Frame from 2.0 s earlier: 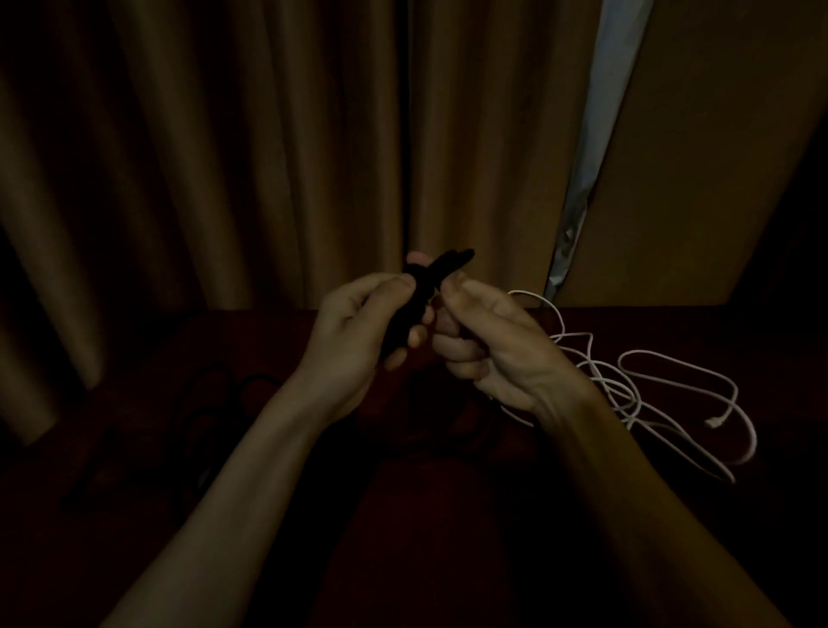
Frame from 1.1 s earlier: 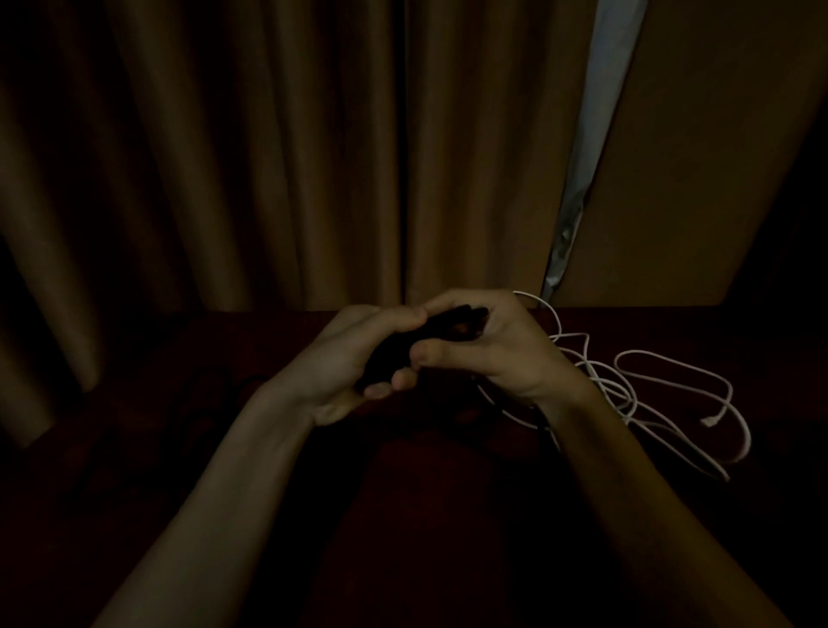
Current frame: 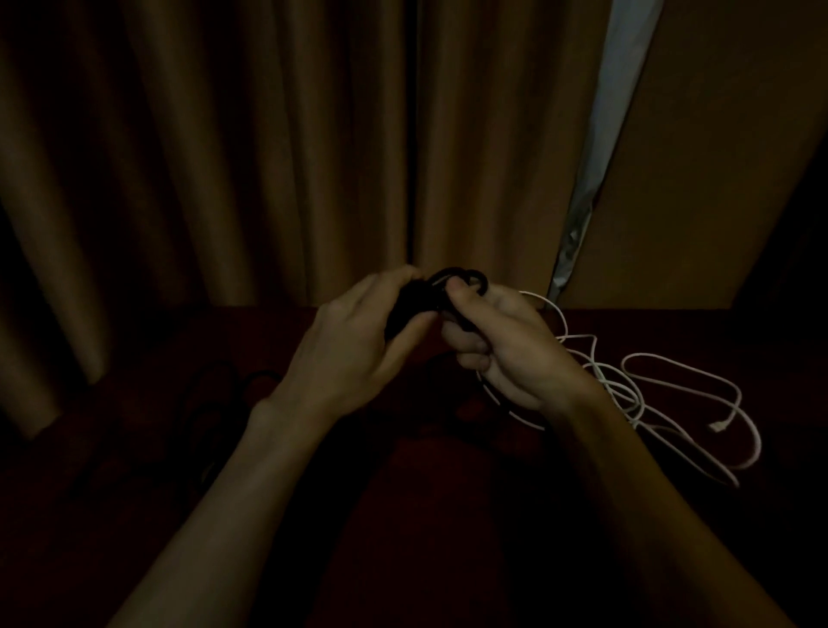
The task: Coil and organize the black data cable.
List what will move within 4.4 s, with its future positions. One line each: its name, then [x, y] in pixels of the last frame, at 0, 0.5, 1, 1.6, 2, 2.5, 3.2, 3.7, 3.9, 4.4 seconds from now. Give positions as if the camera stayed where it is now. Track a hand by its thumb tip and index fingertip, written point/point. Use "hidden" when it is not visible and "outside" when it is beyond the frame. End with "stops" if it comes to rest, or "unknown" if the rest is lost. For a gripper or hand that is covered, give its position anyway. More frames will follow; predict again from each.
black data cable: [430, 295] [443, 295] [449, 340] [442, 314] [452, 294] [418, 288] [437, 321] [439, 298] [437, 314] [412, 280]
left hand: [429, 312]/[419, 273] [441, 303]/[450, 301] [448, 322]/[490, 320] [444, 372]/[444, 322] [464, 341]/[454, 277] [426, 295]/[431, 272] [436, 305]/[472, 310] [448, 341]/[439, 266] [450, 331]/[447, 270] [417, 284]/[419, 265]
right hand: [448, 280]/[433, 300] [460, 313]/[432, 271] [444, 364]/[422, 311] [437, 328]/[429, 304] [447, 296]/[440, 305] [437, 305]/[412, 278] [443, 331]/[428, 295] [449, 298]/[444, 303] [440, 295]/[443, 312] [444, 290]/[425, 293]

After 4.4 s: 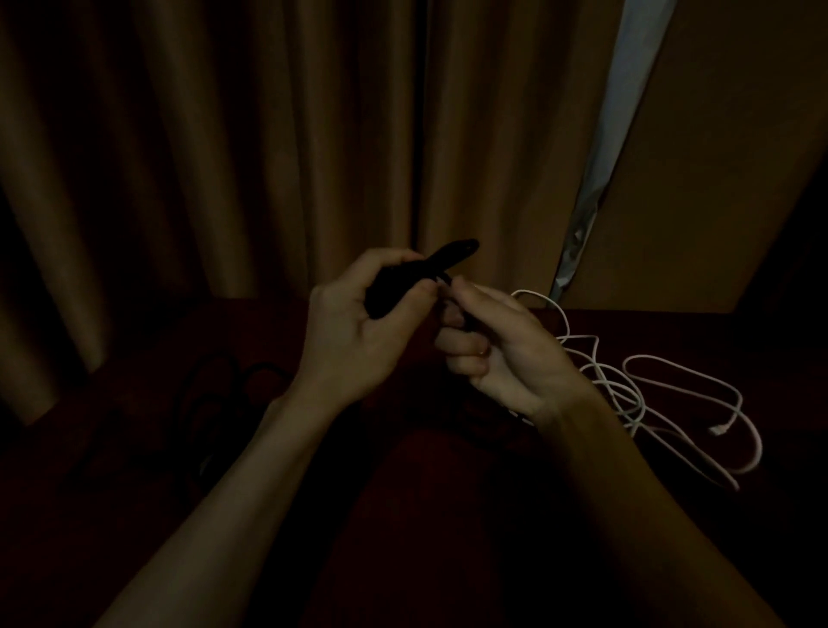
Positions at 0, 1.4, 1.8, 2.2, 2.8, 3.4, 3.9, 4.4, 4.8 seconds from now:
black data cable: [417, 274] [454, 295] [432, 282] [444, 319] [437, 329] [447, 293] [424, 277] [452, 312] [462, 307]
left hand: [422, 278]/[424, 259] [447, 317]/[437, 269] [416, 259]/[436, 266] [445, 292]/[490, 301] [439, 300]/[474, 293] [448, 334]/[447, 266] [438, 295]/[428, 258] [446, 293]/[469, 323] [445, 277]/[497, 301]
right hand: [449, 286]/[430, 288] [442, 285]/[442, 316] [448, 294]/[442, 292] [454, 345]/[434, 288] [417, 353]/[397, 303] [440, 309]/[439, 314] [449, 294]/[415, 279] [444, 341]/[418, 285] [456, 334]/[434, 267]

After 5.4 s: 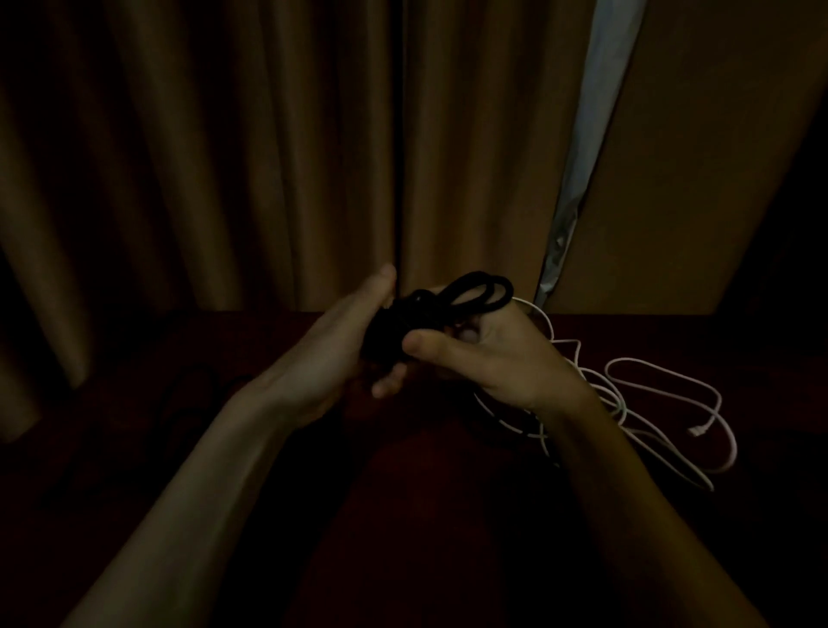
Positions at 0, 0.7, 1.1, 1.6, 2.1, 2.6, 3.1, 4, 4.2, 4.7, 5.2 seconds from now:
black data cable: [427, 313] [421, 299] [402, 275] [435, 314] [426, 291] [407, 281] [412, 303] [418, 290] [407, 283] [420, 295] [428, 285]
left hand: [401, 260]/[450, 318] [434, 335]/[425, 278] [410, 289]/[404, 288] [423, 289]/[467, 302] [429, 335]/[420, 269] [408, 294]/[411, 298] [394, 311]/[402, 331] [428, 324]/[424, 265] [414, 300]/[407, 268] [402, 303]/[428, 302] [438, 327]/[417, 265]
right hand: [408, 334]/[402, 336] [415, 284]/[427, 335] [422, 315]/[416, 331] [424, 339]/[407, 299] [424, 305]/[420, 320] [420, 305]/[415, 311] [407, 344]/[385, 277] [412, 290]/[418, 316] [422, 296]/[408, 316] [417, 315]/[399, 276] [422, 281]/[426, 309]

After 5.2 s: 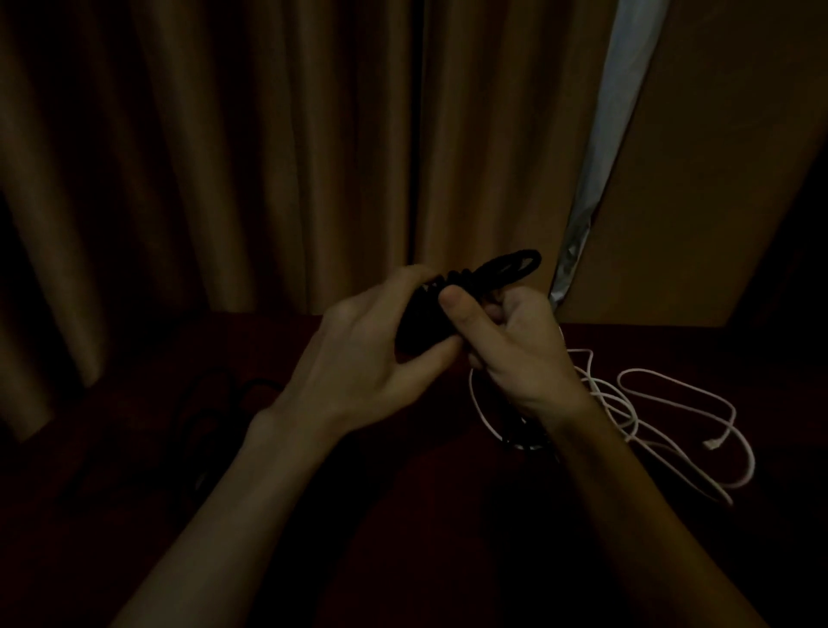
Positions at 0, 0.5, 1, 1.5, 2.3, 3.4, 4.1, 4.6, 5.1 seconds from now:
black data cable: [453, 293] [436, 293] [456, 323] [451, 315] [431, 303] [466, 307] [454, 316] [438, 295] [454, 338]
left hand: [463, 335]/[442, 273] [446, 312]/[439, 271] [448, 319]/[456, 327] [439, 301]/[454, 321] [447, 323]/[436, 279] [458, 353]/[459, 321] [467, 341]/[459, 308] [434, 298]/[447, 310] [436, 310]/[488, 305]
right hand: [448, 289]/[450, 317] [445, 283]/[439, 318] [436, 368]/[423, 282] [423, 341]/[423, 332] [441, 305]/[433, 334] [447, 317]/[443, 322] [449, 285]/[470, 346] [445, 313]/[431, 295] [434, 375]/[425, 317]

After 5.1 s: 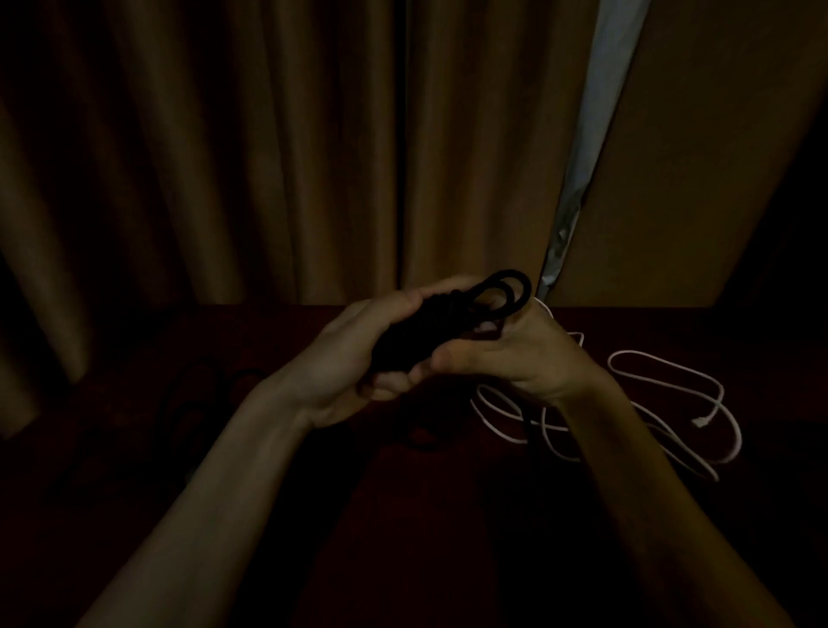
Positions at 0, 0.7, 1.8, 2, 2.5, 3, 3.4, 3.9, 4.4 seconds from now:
black data cable: [440, 321] [437, 313] [433, 331] [441, 339] [443, 320] [444, 317] [414, 296] [433, 326] [411, 288]
left hand: [421, 292]/[474, 287] [463, 352]/[460, 298] [423, 306]/[461, 339] [439, 318]/[485, 317] [415, 293]/[476, 333] [469, 351]/[464, 284] [442, 323]/[431, 297] [434, 351]/[445, 349] [435, 313]/[426, 302]
right hand: [421, 359]/[411, 301] [429, 284]/[431, 321] [443, 317]/[406, 269] [422, 371]/[395, 309] [411, 307]/[437, 339] [449, 261]/[443, 332] [427, 322]/[423, 266] [465, 331]/[406, 280] [467, 262]/[414, 270]

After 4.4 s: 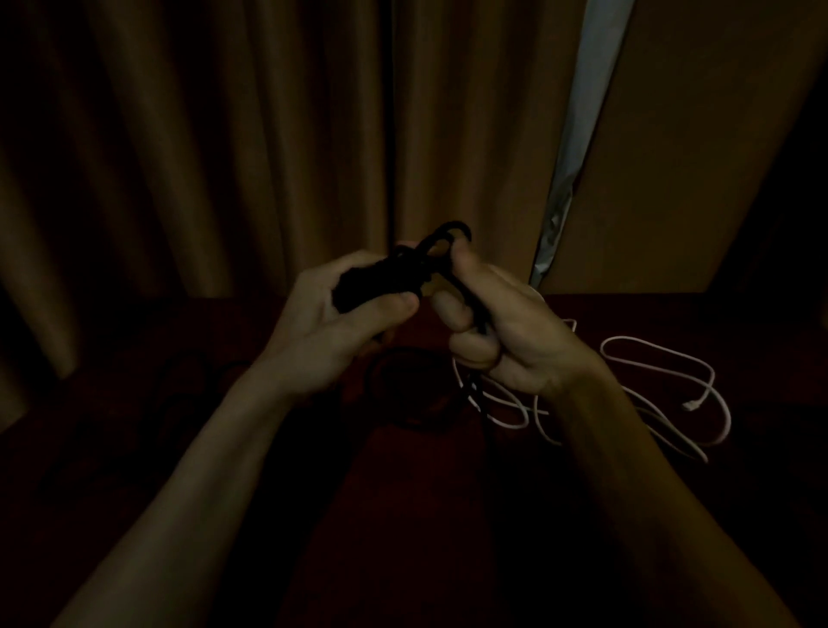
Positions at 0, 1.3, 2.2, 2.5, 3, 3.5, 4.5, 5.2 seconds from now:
black data cable: [397, 274] [420, 307] [417, 285] [426, 342] [419, 301] [424, 297] [426, 295] [436, 298]
left hand: [421, 300]/[413, 289] [436, 371]/[432, 303] [418, 298]/[427, 293] [413, 343]/[421, 369] [432, 356]/[417, 300] [445, 319]/[433, 252] [416, 286]/[421, 297] [425, 289]/[439, 312]
right hand: [453, 247]/[400, 257] [411, 315]/[415, 298] [429, 313]/[409, 239] [421, 394]/[379, 313] [406, 306]/[421, 309] [430, 246]/[421, 290] [437, 306]/[401, 249] [414, 313]/[435, 321]

